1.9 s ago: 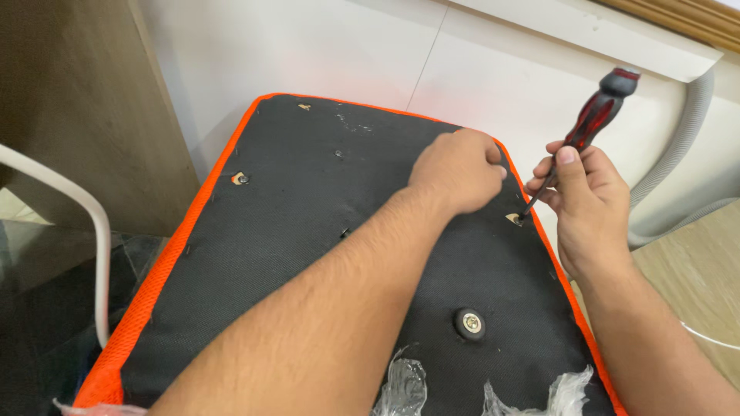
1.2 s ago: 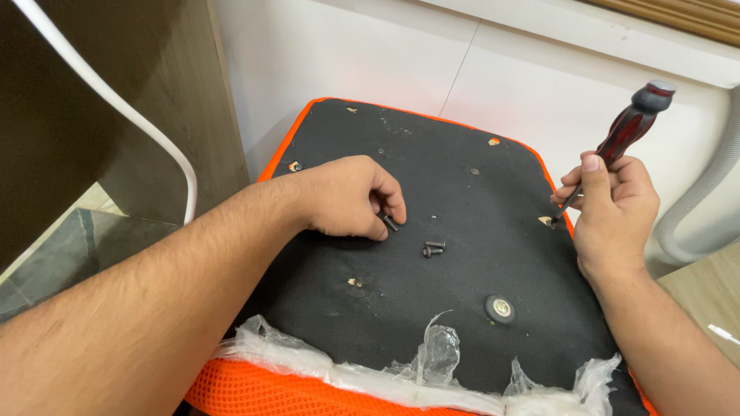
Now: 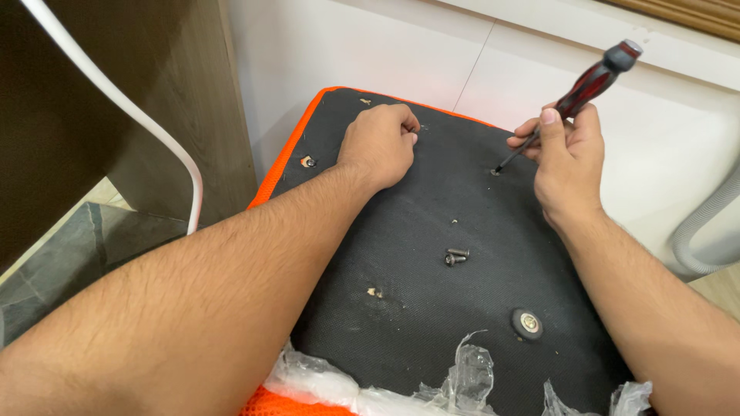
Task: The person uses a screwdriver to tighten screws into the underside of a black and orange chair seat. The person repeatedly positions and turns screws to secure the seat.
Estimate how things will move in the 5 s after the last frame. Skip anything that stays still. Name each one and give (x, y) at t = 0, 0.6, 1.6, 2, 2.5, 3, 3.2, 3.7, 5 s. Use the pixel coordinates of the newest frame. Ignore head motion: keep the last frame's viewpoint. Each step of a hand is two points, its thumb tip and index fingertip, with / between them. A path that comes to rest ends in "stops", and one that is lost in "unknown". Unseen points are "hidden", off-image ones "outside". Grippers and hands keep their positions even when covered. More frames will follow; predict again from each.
red and black screwdriver: (573, 102) (549, 91) (569, 114) (575, 118) (543, 124) (502, 110) (494, 112) (489, 114) (569, 128)
left hand: (411, 137)/(413, 133) (417, 147)/(419, 144) (331, 114)/(331, 117) (320, 118)/(320, 124) (431, 144)/(430, 138) (488, 141)/(488, 134) (480, 142)/(468, 111) (478, 146)/(460, 113) (480, 165)/(475, 157)
right hand: (549, 109)/(547, 112) (530, 97)/(530, 104) (572, 129)/(560, 148) (576, 131)/(561, 148) (541, 142)/(551, 153) (492, 135)/(495, 137) (486, 134)/(490, 142) (481, 136)/(486, 153) (554, 141)/(549, 146)

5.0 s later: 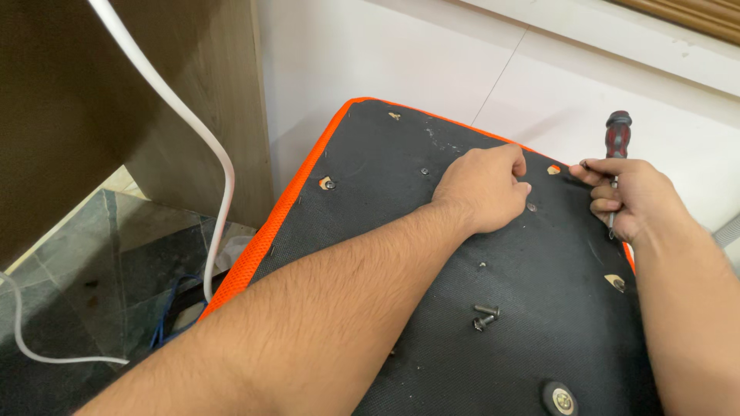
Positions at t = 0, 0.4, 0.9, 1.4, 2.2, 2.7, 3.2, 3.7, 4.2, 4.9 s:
red and black screwdriver: (616, 150) (595, 146) (574, 138) (572, 136) (560, 141) (560, 142) (563, 141) (559, 144) (567, 142) (560, 147)
dark metal screw: (584, 164) (570, 163) (561, 164) hidden hidden hidden hidden hidden hidden hidden
left hand: (524, 188)/(517, 177) (530, 202)/(519, 193) (531, 204)/(515, 209) (527, 206)/(514, 207) (527, 204)/(513, 208) (521, 204)/(508, 206) (523, 203)/(510, 206) (524, 205)/(510, 208) (522, 197)/(511, 201) (519, 187)/(510, 191)
right hand: (598, 163)/(591, 167) (578, 160)/(569, 169) (561, 161)/(570, 176) (561, 162)/(563, 168) (542, 166)/(571, 183) (547, 167)/(570, 182) (551, 165)/(569, 172) (550, 167)/(567, 172) (555, 166)/(575, 181) (554, 171)/(571, 174)

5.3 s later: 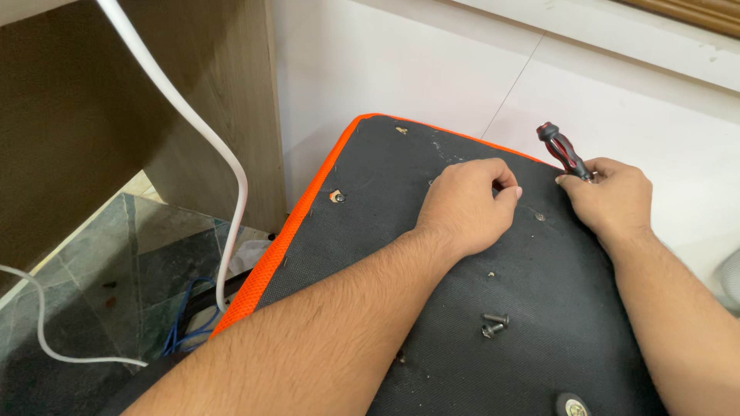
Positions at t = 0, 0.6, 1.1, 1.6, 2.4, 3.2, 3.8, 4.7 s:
red and black screwdriver: (565, 154) (567, 153) (567, 153) (568, 151) (567, 151) (667, 117) (650, 119) (644, 114)
left hand: (514, 192)/(508, 197) (510, 200)/(501, 205) (511, 205)/(499, 207) (524, 210)/(505, 207) (523, 214)/(506, 205) (520, 211)/(507, 209) stops
right hand: (560, 180)/(576, 178) (559, 179)/(576, 182) (560, 178)/(578, 183) (556, 178)/(579, 193) (557, 177)/(570, 177) (663, 127)/(661, 113) (643, 131)/(638, 117) (626, 127)/(625, 116)

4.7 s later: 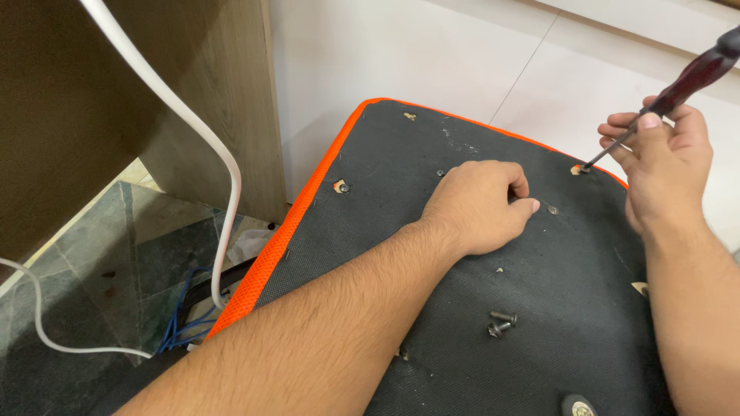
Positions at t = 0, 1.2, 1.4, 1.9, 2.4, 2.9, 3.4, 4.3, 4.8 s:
right hand: (650, 115)/(649, 103) (596, 148)/(606, 143) (597, 152)/(607, 150) (602, 146)/(603, 144) (603, 143)/(603, 145) (609, 139)/(599, 146) (609, 139)/(603, 141) (609, 140)/(601, 145) (605, 146)/(604, 150)

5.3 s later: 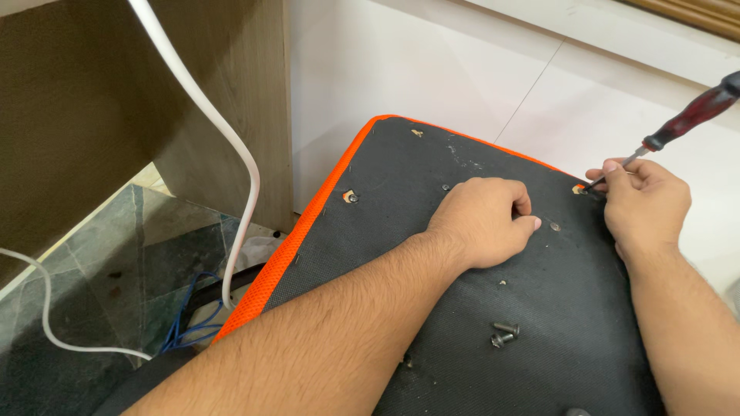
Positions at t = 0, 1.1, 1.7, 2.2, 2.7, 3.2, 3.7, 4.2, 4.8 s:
red and black screwdriver: (668, 133) (670, 124) (666, 127) (670, 128) (660, 125) (667, 129) (687, 162) (549, 190) (561, 188)
left hand: (535, 222)/(521, 219) (537, 224)/(523, 222) (535, 223)/(522, 220) (536, 223)/(522, 221) (536, 225)/(523, 220) (537, 224)/(523, 223) (525, 217)/(515, 206) (464, 180)/(474, 169) (497, 185)/(480, 166)
right hand: (610, 164)/(602, 171) (606, 166)/(597, 175) (599, 171)/(599, 175) (605, 168)/(597, 168) (600, 170)/(598, 175) (602, 170)/(599, 178) (637, 150)/(614, 156) (601, 193)/(574, 181) (605, 195)/(585, 176)

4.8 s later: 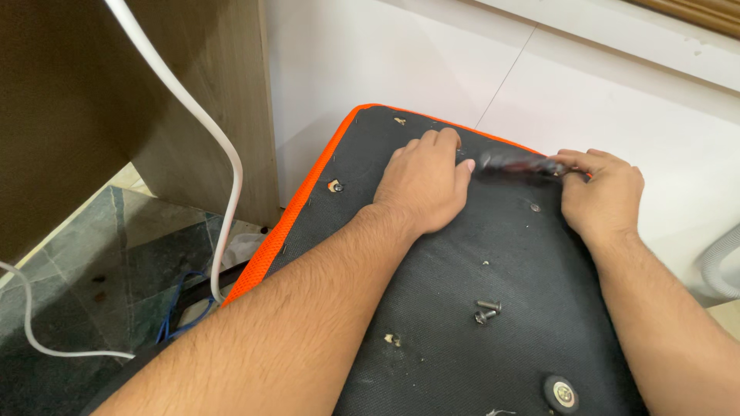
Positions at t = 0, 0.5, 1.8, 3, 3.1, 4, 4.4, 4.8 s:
red and black screwdriver: (532, 166) (533, 153) (520, 171) (532, 150) (531, 151) (523, 154) stops
left hand: (468, 165)/(452, 148) (450, 135)/(438, 154) (529, 295)/(531, 267) (411, 95)/(407, 90) (406, 93)/(401, 92) (410, 98)/(411, 99) (396, 107)/(407, 96) (392, 103)/(397, 98)
right hand: (572, 170)/(554, 153) (560, 166)/(557, 150) (545, 183)/(546, 168) (548, 167)/(546, 156) (548, 166)/(548, 157) (539, 172)/(545, 160) stops

